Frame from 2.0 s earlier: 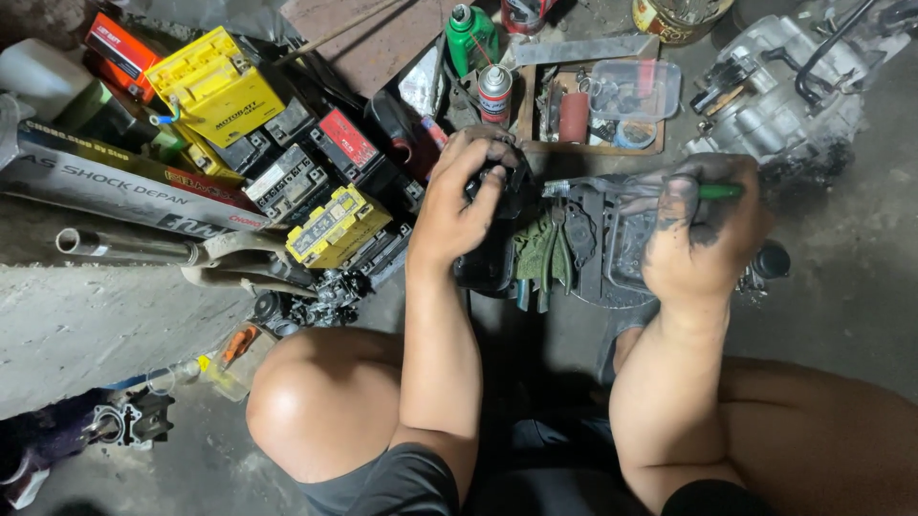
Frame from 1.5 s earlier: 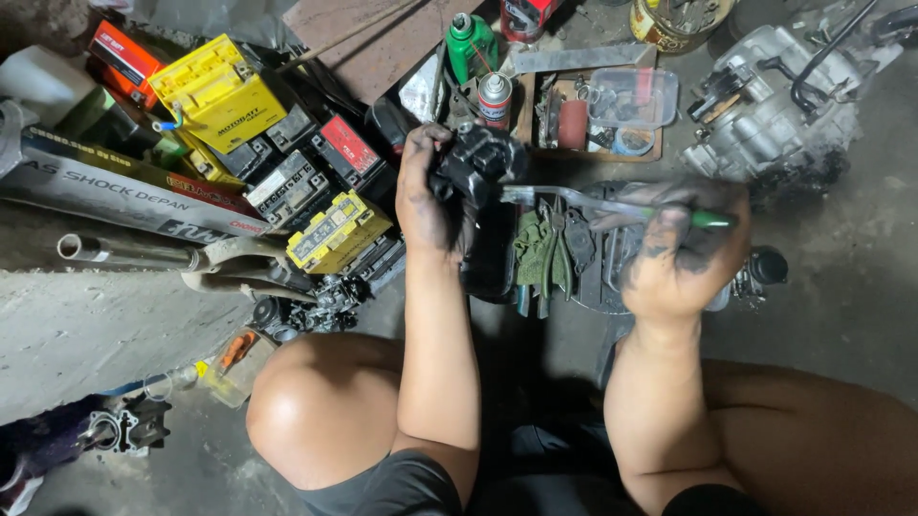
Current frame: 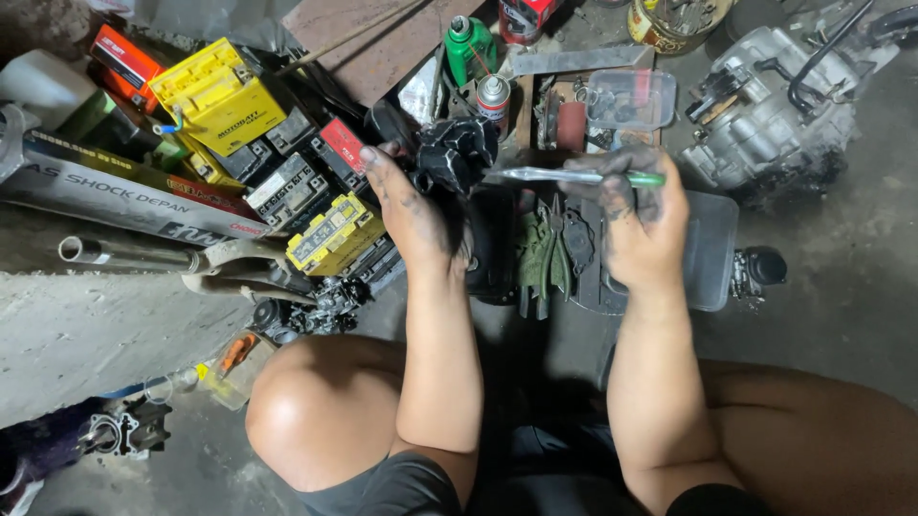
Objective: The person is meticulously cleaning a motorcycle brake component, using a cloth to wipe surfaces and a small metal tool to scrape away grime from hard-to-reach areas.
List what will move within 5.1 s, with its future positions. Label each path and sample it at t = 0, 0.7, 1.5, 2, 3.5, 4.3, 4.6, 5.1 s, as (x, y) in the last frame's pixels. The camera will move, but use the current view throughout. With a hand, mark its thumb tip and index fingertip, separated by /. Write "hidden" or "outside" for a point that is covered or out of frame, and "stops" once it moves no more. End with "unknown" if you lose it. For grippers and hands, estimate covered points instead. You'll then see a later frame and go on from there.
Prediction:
black motorcycle brake caliper: (455, 155) (463, 149) (464, 166) (472, 157) (498, 162) (468, 146) stops
green-handled toothbrush: (577, 176) (577, 183) (559, 202) (583, 192) (577, 171) (564, 156) (565, 160) (565, 166)
left hand: (361, 160)/(393, 150) (383, 165)/(410, 146) (381, 132)/(439, 137) (372, 155)/(444, 134) (445, 135)/(494, 151) (424, 145)/(463, 155) (416, 138)/(465, 153) (431, 137)/(475, 152)
right hand: (604, 179)/(605, 174) (622, 172)/(620, 165) (581, 211)/(583, 212) (622, 189)/(603, 202) (607, 186)/(612, 172) (614, 164)/(602, 159) (613, 177)/(605, 169) (599, 183)/(589, 170)

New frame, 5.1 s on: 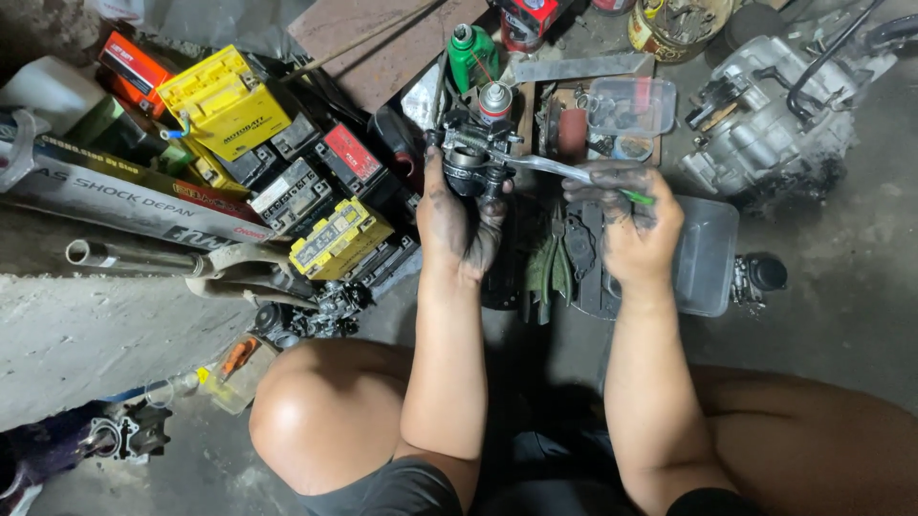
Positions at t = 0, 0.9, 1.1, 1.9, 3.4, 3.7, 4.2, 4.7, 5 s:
black motorcycle brake caliper: (473, 155) (469, 154) (459, 155) (472, 163) (504, 174) (514, 176) stops
green-handled toothbrush: (567, 171) (574, 169) (622, 162) (641, 161) (601, 165) (606, 167) (606, 170) (619, 163) (636, 159)
left hand: (434, 142)/(478, 156) (430, 141)/(467, 160) (417, 149)/(450, 154) (436, 145)/(473, 166) (475, 140)/(496, 176) (485, 140)/(504, 178) (490, 147)/(498, 189) (489, 147)/(502, 179) (490, 158)/(476, 151)
right hand: (601, 188)/(590, 175) (612, 176)/(623, 170) (683, 178)/(689, 161) (722, 171)/(719, 147) (682, 168)/(663, 161) (694, 168)/(681, 160) (683, 174)/(677, 167) (699, 163)/(693, 158) (724, 157)/(700, 150)

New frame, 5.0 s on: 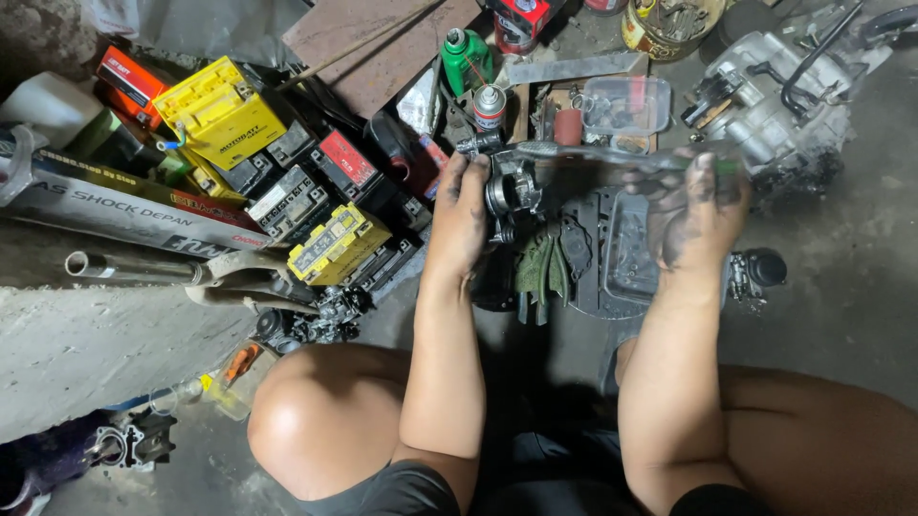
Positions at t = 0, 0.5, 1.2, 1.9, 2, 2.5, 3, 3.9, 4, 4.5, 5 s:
black motorcycle brake caliper: (505, 183) (489, 174) (476, 180) (475, 177) (474, 169) (493, 175) (479, 160) (451, 157) (446, 156) (430, 157) (445, 156)
green-handled toothbrush: (627, 159) (645, 147) (628, 156) (617, 178) (600, 184) (599, 182) (546, 190) (533, 171) (550, 173) (556, 166) (562, 166)
left hand: (481, 162)/(469, 155) (484, 164)/(461, 146) (487, 195)/(464, 167) (450, 152)/(458, 162) (436, 145)/(452, 152) (454, 148)/(463, 149) (429, 152)/(447, 152) (403, 161)/(446, 169) (402, 155)/(444, 167) (381, 158)/(427, 169) (399, 157)/(439, 168)
right hand: (714, 155)/(690, 149) (725, 152)/(710, 155) (705, 155)/(695, 161) (697, 163)/(677, 168) (676, 167)/(668, 167) (658, 168)/(658, 160) (581, 198)/(590, 187) (575, 188)/(579, 176) (595, 187)/(586, 173) (611, 169)/(611, 164) (594, 176)/(621, 160)

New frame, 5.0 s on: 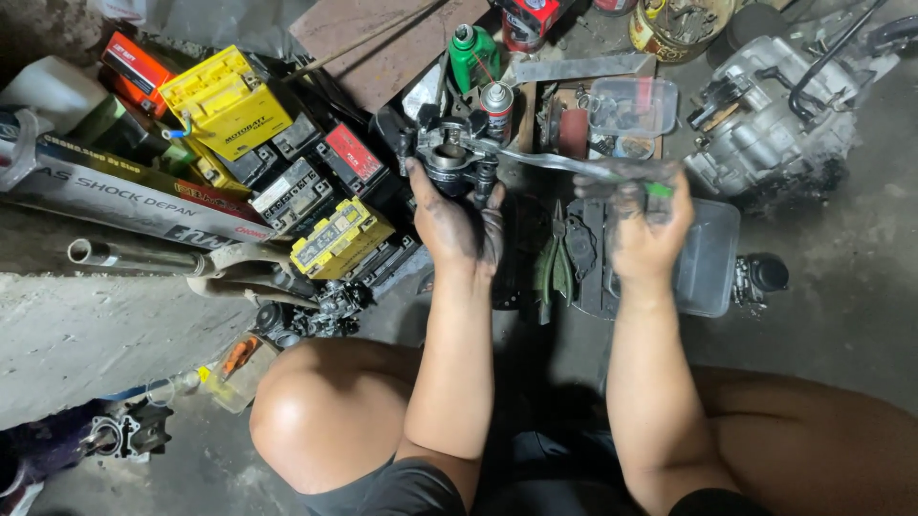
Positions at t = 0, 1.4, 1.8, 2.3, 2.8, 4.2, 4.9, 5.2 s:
black motorcycle brake caliper: (453, 153) (491, 161) (512, 176) (508, 181) (516, 196) (519, 229) (519, 230) (508, 226)
green-handled toothbrush: (571, 165) (564, 170) (586, 170) (630, 169) (619, 176) (605, 192) (615, 190) (629, 186)
left hand: (407, 153)/(447, 165) (448, 142)/(457, 139) (463, 162)/(475, 149) (458, 149)/(495, 147) (477, 164)/(498, 190) (500, 179)/(500, 187) (502, 178)/(501, 188) (492, 173)/(489, 184)
right hand: (603, 176)/(630, 160) (635, 168)/(627, 165) (633, 161)/(638, 159) (711, 160)/(713, 156) (710, 169)/(686, 163) (690, 184)/(672, 177) (703, 180)/(684, 170) (716, 177)/(689, 173)

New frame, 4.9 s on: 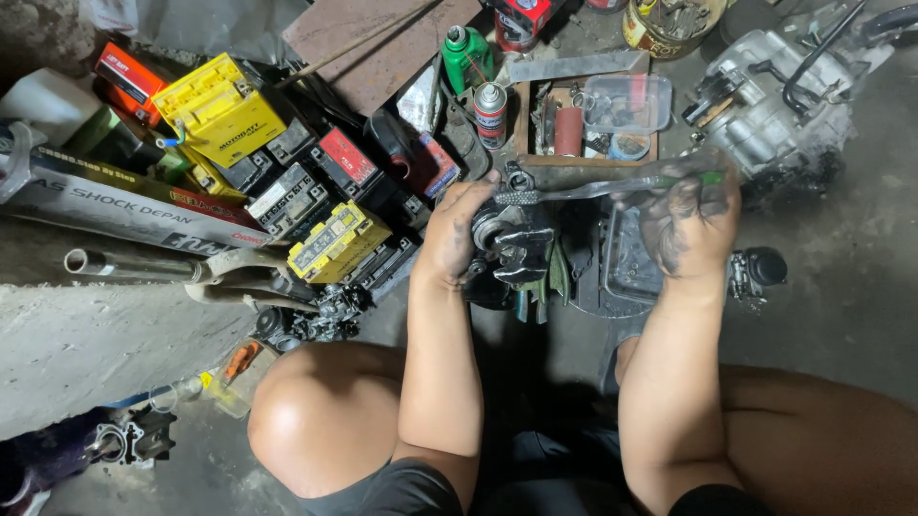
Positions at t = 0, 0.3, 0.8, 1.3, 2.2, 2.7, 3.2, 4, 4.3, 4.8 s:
black motorcycle brake caliper: (514, 229) (503, 225) (501, 224) (501, 223) (477, 240) (431, 184) (478, 182) (472, 184) (460, 177) (467, 177)
green-handled toothbrush: (608, 188) (621, 184) (626, 181) (604, 190) (595, 197) (567, 186) (533, 206) (530, 203) (521, 201) (513, 204)
green cloth rag: (546, 277) (546, 277) (546, 277) (546, 277) (546, 277) (546, 277) (546, 277) (546, 277) (546, 277) (520, 266)
left hand: (495, 177)/(496, 187) (486, 173)/(484, 183) (477, 186)/(487, 181) (477, 170)/(478, 182) (472, 180)/(487, 181) (396, 148)/(437, 146) (475, 170)/(470, 173) (481, 178)/(460, 168) (461, 164)/(451, 164) (443, 149)/(454, 170)
right hand: (696, 177)/(677, 166) (708, 173)/(682, 169) (702, 185)/(698, 168) (699, 162)/(667, 166) (665, 169)/(650, 174) (613, 165)/(631, 158) (527, 199)/(546, 188) (540, 190)/(563, 183) (550, 194)/(583, 178) (542, 266)/(538, 222)

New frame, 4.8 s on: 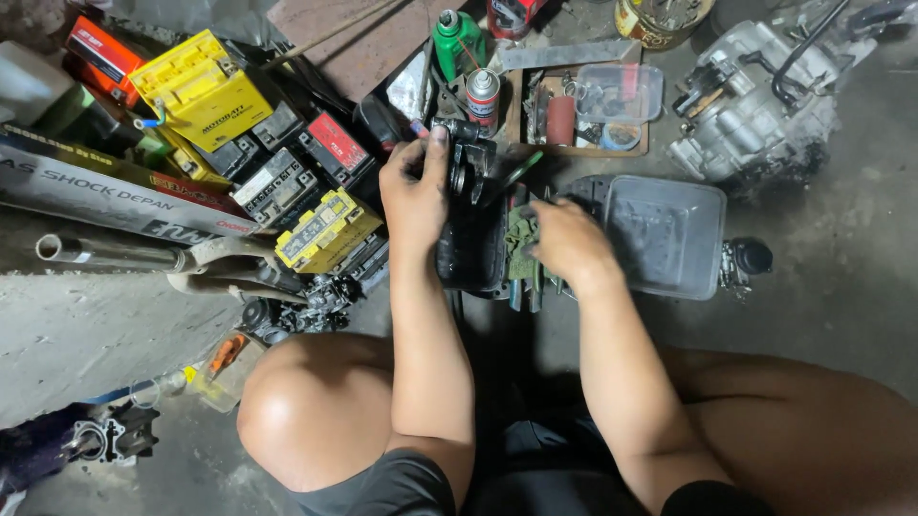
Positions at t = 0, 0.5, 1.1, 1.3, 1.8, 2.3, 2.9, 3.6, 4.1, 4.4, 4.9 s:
black motorcycle brake caliper: (463, 161) (468, 161) (475, 165) (476, 164) (479, 164) (486, 160) (515, 156) (603, 151) (671, 137) (642, 113) (542, 133)
green cloth rag: (524, 247) (542, 249) (547, 238) (547, 234) (582, 217) (669, 157) (601, 163) (644, 134) (650, 165) (674, 176) (627, 174)
left hand: (438, 130)/(449, 153) (441, 132)/(452, 157) (453, 135)/(461, 158) (453, 132)/(462, 158) (456, 133)/(462, 160) (437, 125)/(468, 138) (469, 131)/(483, 124) (537, 132)/(553, 129) (541, 170)/(539, 204) (615, 211)/(621, 153) (516, 136)/(455, 122)
right hand: (536, 253)/(532, 209) (554, 239)/(551, 211) (567, 226)/(556, 200) (558, 224)/(549, 199) (578, 222)/(569, 189) (648, 167)/(660, 137) (544, 185)/(576, 135) (618, 163)/(628, 136) (643, 145)/(646, 128) (643, 162)/(639, 150) (564, 191)/(590, 153)

